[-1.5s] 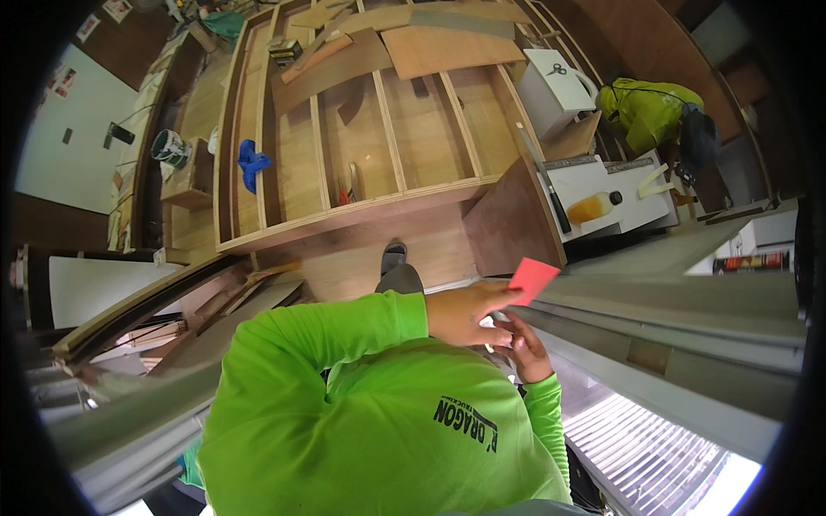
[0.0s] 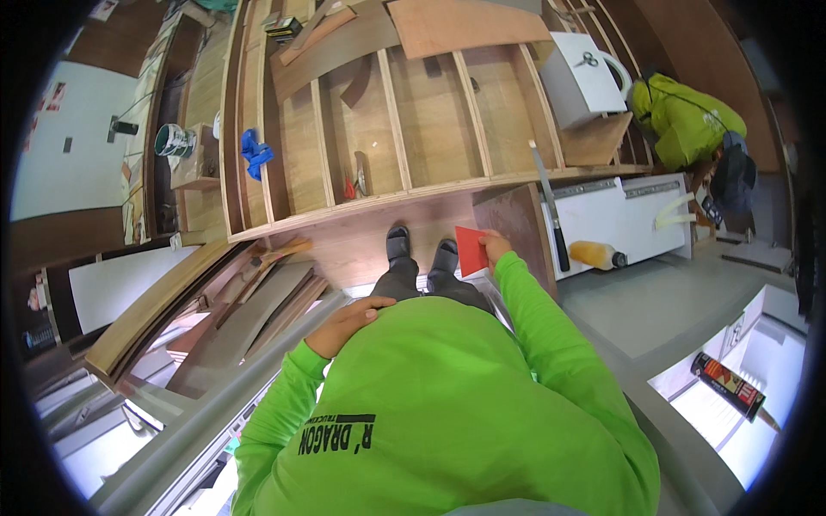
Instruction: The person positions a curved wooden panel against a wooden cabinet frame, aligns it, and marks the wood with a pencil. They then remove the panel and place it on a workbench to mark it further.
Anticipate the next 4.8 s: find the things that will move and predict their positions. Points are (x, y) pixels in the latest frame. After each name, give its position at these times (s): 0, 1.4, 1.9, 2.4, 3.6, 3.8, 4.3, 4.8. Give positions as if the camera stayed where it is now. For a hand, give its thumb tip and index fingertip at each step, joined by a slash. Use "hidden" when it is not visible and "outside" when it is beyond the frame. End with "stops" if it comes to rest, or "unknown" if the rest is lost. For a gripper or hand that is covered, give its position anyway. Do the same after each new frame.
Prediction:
red plastic spreader card: (472, 250) (478, 252) (457, 228) (490, 282) (465, 266) (457, 252) (462, 161) (521, 126)
left hand: (375, 311)/(393, 305) (355, 278)/(385, 268) (288, 200)/(299, 204) (293, 188)/(300, 189) (251, 212)/(286, 204) (301, 223)/(326, 220) (358, 159)/(358, 170) (405, 84)/(383, 84)
right hand: (479, 238)/(474, 230) (479, 241)/(483, 240) (465, 220)/(480, 216) (496, 273)/(504, 270) (477, 258)/(490, 255) (472, 242)/(481, 242) (481, 156)/(485, 154) (536, 130)/(538, 131)

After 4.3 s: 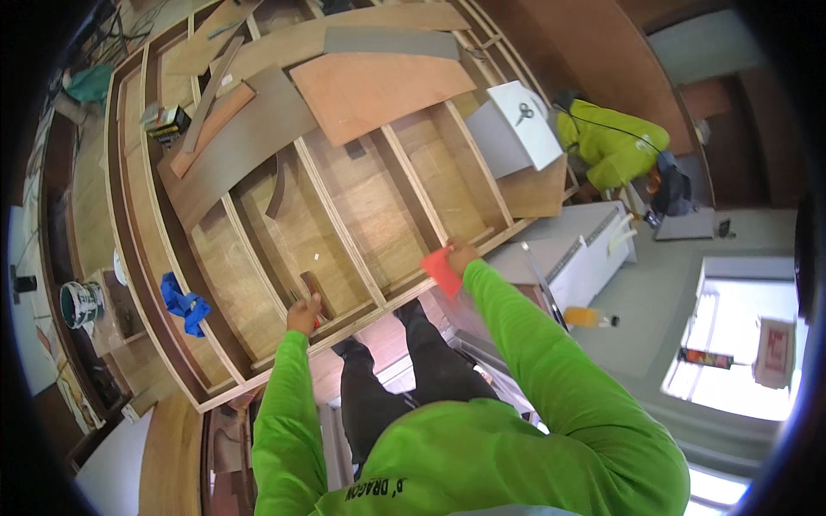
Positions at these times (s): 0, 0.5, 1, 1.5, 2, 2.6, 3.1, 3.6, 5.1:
red plastic spreader card: (443, 271) (458, 192) (433, 200) stops
brown laminate strip with grey back: (391, 41) (391, 41) (391, 41) (391, 41) (385, 39) (391, 37) (382, 64) (380, 184) (315, 219)
left hand: (315, 293)/(317, 304) (324, 176)/(296, 180) (311, 185)/(292, 187) (312, 193)/(289, 196) (311, 195)/(289, 197) (313, 194)/(294, 196) (312, 193)/(294, 192) (308, 171)/(288, 175) (320, 223)/(314, 228)
right hand: (448, 250)/(447, 244) (466, 184)/(466, 184) (441, 167)/(444, 169) (426, 69)/(435, 58) (443, 52)/(454, 49) (463, 50)/(467, 47) (436, 107)/(427, 103) (391, 244)/(390, 245) (374, 307)/(375, 297)

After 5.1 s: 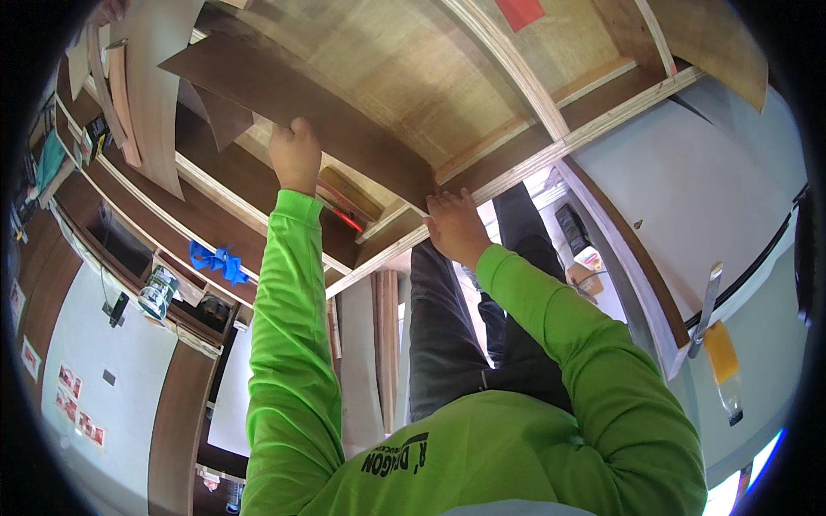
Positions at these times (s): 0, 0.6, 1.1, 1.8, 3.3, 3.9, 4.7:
brown laminate strip with grey back: (299, 110) (323, 111) (326, 111) (326, 109) (313, 116) (326, 97) (330, 103)
left hand: (300, 122)/(300, 127) (323, 118)/(291, 107) (339, 126)/(303, 119) (338, 129)/(305, 117) (348, 151)/(339, 144) (352, 130)/(322, 121) (384, 162)/(344, 146)

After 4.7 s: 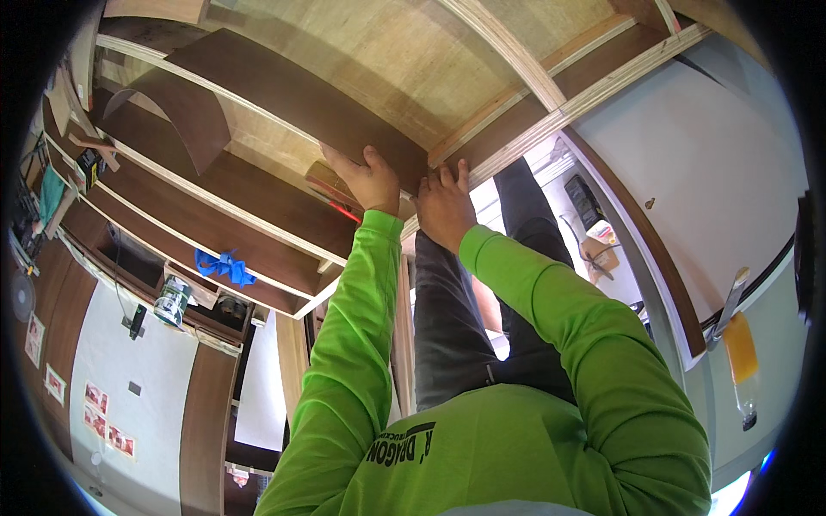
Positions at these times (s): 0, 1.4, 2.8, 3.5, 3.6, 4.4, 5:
left hand: (369, 151)/(325, 139) (378, 141)/(333, 130) stops
right hand: (417, 197)/(429, 183) (597, 355)/(597, 354) (625, 362)/(622, 355) (622, 368)/(620, 357) (621, 368)/(619, 356) (621, 398)/(620, 376) (647, 395)/(645, 385)

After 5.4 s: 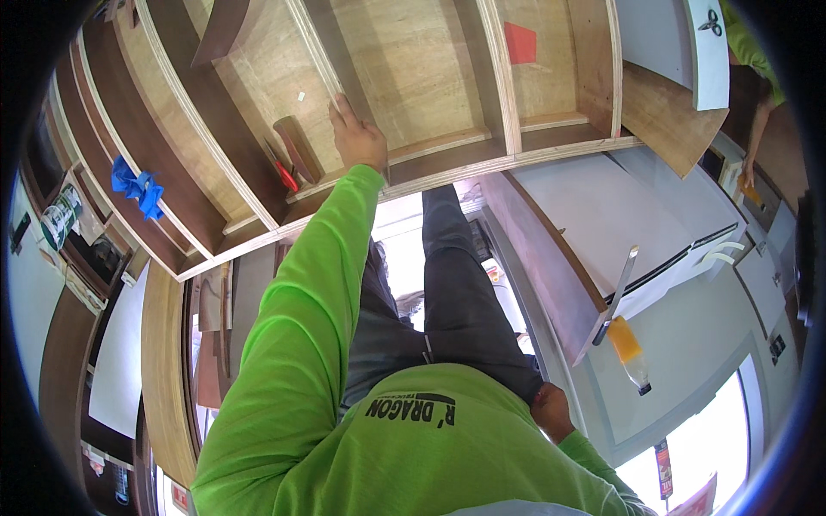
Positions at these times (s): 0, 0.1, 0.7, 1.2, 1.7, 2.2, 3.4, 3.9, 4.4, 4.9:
brown laminate strip with grey back: (339, 59) (341, 60) (339, 73) (346, 78) (340, 71) stops
short yellow pencil: hidden hidden (466, 176) (403, 135) (392, 152) stops
right hand: (534, 399)/(533, 393) (540, 412)/(538, 406) (455, 182)/(459, 179) (402, 140)/(399, 140) (403, 147)/(395, 145) (402, 152)/(398, 150) (396, 155)/(393, 151) stops

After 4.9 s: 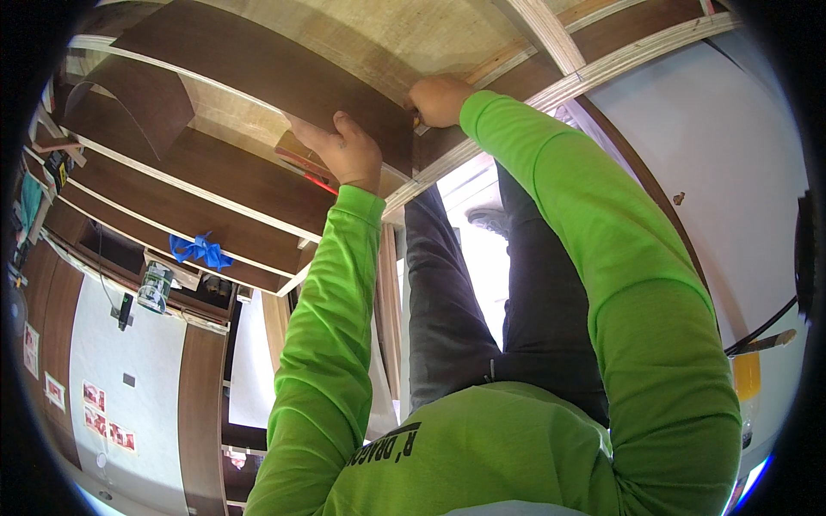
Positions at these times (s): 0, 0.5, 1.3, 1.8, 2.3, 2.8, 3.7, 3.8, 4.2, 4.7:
short yellow pencil: (416, 116) (416, 115) (416, 115) (416, 114) (416, 116) (416, 115) (416, 113) (416, 113) (409, 95) (413, 80)
left hand: (340, 114)/(288, 109) (340, 114)/(288, 109) (340, 114)/(288, 110) (339, 113)/(288, 109) (339, 114)/(287, 109) (339, 115)/(287, 109) (338, 115)/(286, 109) (339, 114)/(286, 109) (339, 114)/(288, 107) (331, 117)/(315, 124)
right hand: (423, 119)/(419, 111) (424, 116)/(415, 112) (423, 117)/(418, 112) (424, 116)/(413, 112) (423, 116)/(416, 113) (423, 116)/(417, 113) (424, 113)/(415, 111) (425, 113)/(414, 111) (415, 92)/(410, 89) (419, 78)/(417, 77)

